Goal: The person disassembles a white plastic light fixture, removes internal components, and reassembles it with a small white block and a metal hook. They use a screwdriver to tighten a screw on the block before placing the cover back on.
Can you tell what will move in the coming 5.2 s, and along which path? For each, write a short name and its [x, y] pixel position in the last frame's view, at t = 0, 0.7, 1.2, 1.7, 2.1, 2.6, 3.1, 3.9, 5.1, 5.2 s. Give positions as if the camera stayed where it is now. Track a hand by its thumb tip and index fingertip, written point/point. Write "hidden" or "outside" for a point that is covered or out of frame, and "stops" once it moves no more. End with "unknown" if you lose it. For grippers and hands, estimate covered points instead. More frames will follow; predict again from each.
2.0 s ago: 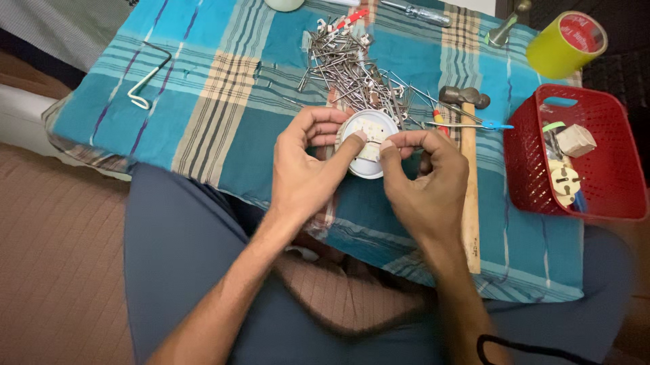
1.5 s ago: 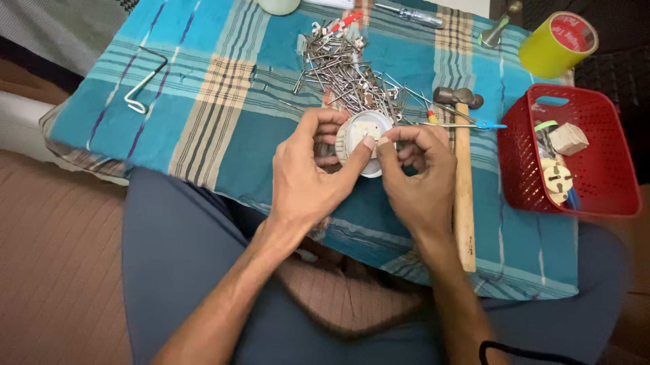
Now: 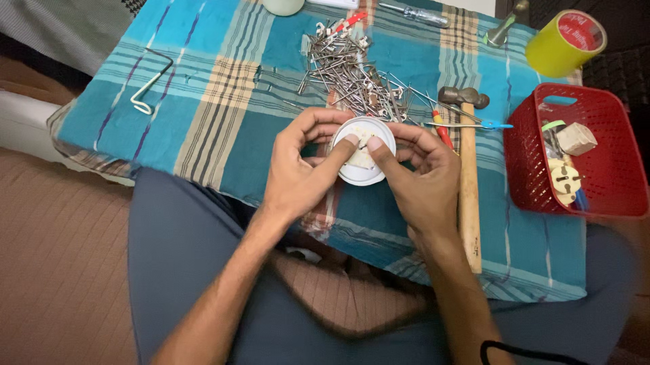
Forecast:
left hand: [352, 139]/[351, 117] [358, 139]/[350, 119] [356, 140]/[347, 114] [359, 140]/[348, 115] [353, 137]/[352, 113] [349, 141]/[350, 112] [352, 143]/[348, 117] [349, 138]/[340, 115] stops

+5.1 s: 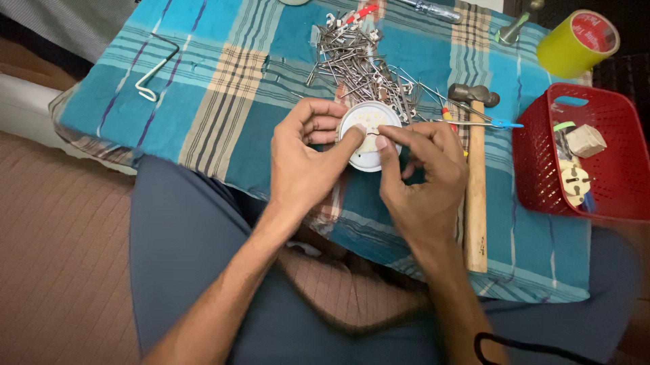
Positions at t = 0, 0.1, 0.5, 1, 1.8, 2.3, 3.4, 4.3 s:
round white-topped light fixture: [369, 137] [369, 137] [369, 134] [367, 134] [362, 138] [362, 125] [354, 118] [356, 122]
dark purple-handled screwdriver: hidden hidden hidden hidden hidden hidden [452, 166] [442, 156]
left hand: [359, 129]/[344, 110] [361, 129]/[345, 110] [360, 129]/[344, 109] [358, 129]/[350, 105] [349, 129]/[350, 107] [357, 118]/[348, 95] [370, 151]/[352, 87] [388, 158]/[345, 85]
right hand: [379, 141]/[384, 124] [380, 142]/[384, 123] [380, 141]/[379, 123] [381, 155]/[369, 128] [363, 156]/[374, 127] [369, 146]/[371, 128] [345, 173]/[412, 88] [442, 161]/[452, 156]

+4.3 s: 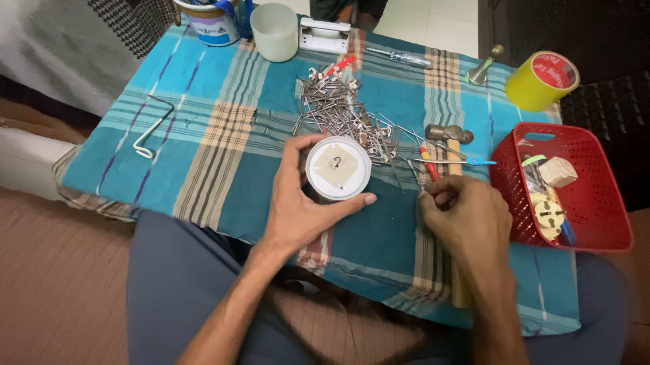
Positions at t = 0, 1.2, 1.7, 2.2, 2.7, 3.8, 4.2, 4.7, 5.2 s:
round white-topped light fixture: [338, 169] [348, 167] [347, 166] [349, 175] [351, 179] stops
dark purple-handled screwdriver: [424, 193] [400, 198] [400, 196] [445, 174] [402, 183] stops
left hand: [369, 200]/[327, 138] [374, 195]/[341, 136] [374, 193]/[343, 136] [371, 204]/[341, 139] [373, 209]/[349, 147] [371, 214]/[353, 143] stops
right hand: [424, 197]/[433, 192] [385, 195]/[396, 180] [389, 193]/[393, 183] [420, 178]/[425, 164] [392, 184]/[393, 169] [387, 186]/[386, 175] stops

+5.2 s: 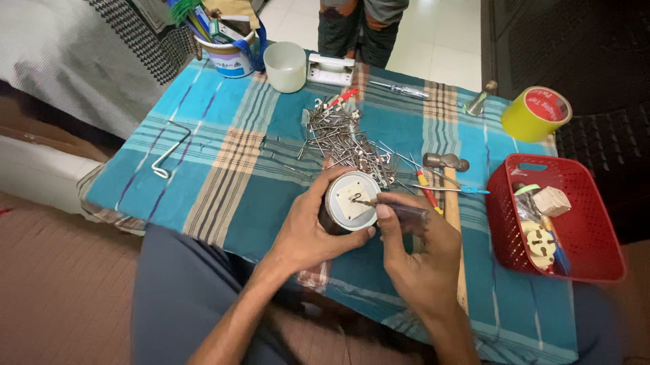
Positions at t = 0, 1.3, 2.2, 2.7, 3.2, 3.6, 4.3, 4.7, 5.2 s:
left hand: [370, 232]/[353, 167] [369, 233]/[348, 170] [367, 227]/[340, 167] [367, 227]/[343, 169] stops
right hand: [379, 209]/[382, 194] [393, 206]/[403, 189] [384, 209]/[392, 196] [381, 209]/[389, 196] [380, 210]/[388, 197] [381, 208]/[390, 194] [383, 208]/[388, 196] [393, 206]/[396, 192] [391, 204]/[395, 194]

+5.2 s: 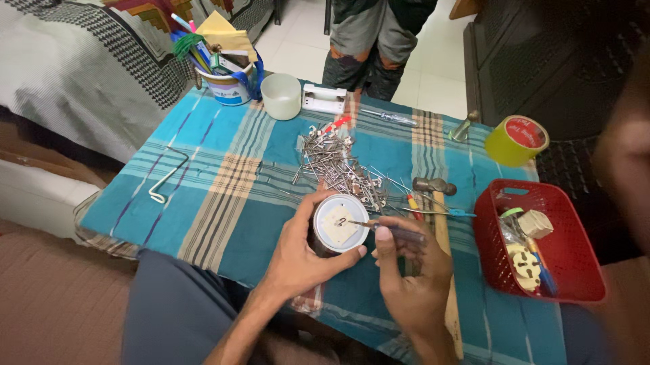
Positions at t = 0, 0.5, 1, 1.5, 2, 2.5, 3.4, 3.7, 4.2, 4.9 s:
round white-topped light fixture: [339, 224] [340, 225] [341, 226] [341, 226] [339, 227] [346, 232] [347, 233] [348, 237] [352, 236] [325, 211]
dark purple-handled screwdriver: [389, 230] [391, 232] [390, 231] [391, 231] [426, 220] [393, 241] [386, 238] [388, 240] [392, 239] [391, 215]
left hand: [361, 252]/[339, 195] [363, 253]/[341, 196] [363, 254]/[341, 197] [363, 254]/[341, 197] [360, 255]/[338, 198] [362, 268]/[348, 198] [337, 235]/[343, 201] [337, 231]/[347, 203] [345, 229]/[353, 202] [312, 205]/[321, 185]
right hand: [381, 230]/[385, 219] [382, 232]/[386, 221] [381, 232]/[386, 220] [381, 231]/[385, 220] [422, 221]/[413, 222] [363, 237]/[367, 226] [358, 232]/[355, 228] [358, 236]/[359, 222] [363, 234]/[361, 223] [394, 224]/[394, 206]

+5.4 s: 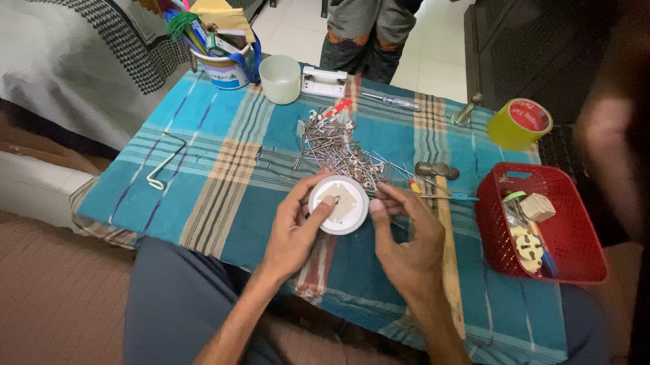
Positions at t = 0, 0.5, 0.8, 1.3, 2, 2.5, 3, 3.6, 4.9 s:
round white-topped light fixture: [338, 205] [350, 222] [351, 220] [350, 221] stops
left hand: [331, 200]/[334, 176] [347, 218]/[350, 188] [346, 218]/[351, 189] [344, 218]/[348, 188] [344, 216]/[346, 188] [344, 215]/[347, 188] [346, 218]/[351, 191] [341, 219]/[348, 189] [340, 222]/[347, 189]
right hand: [372, 208]/[380, 186] [352, 213]/[362, 193] [355, 211]/[363, 190] [355, 212]/[363, 191] [350, 219]/[359, 197] stops

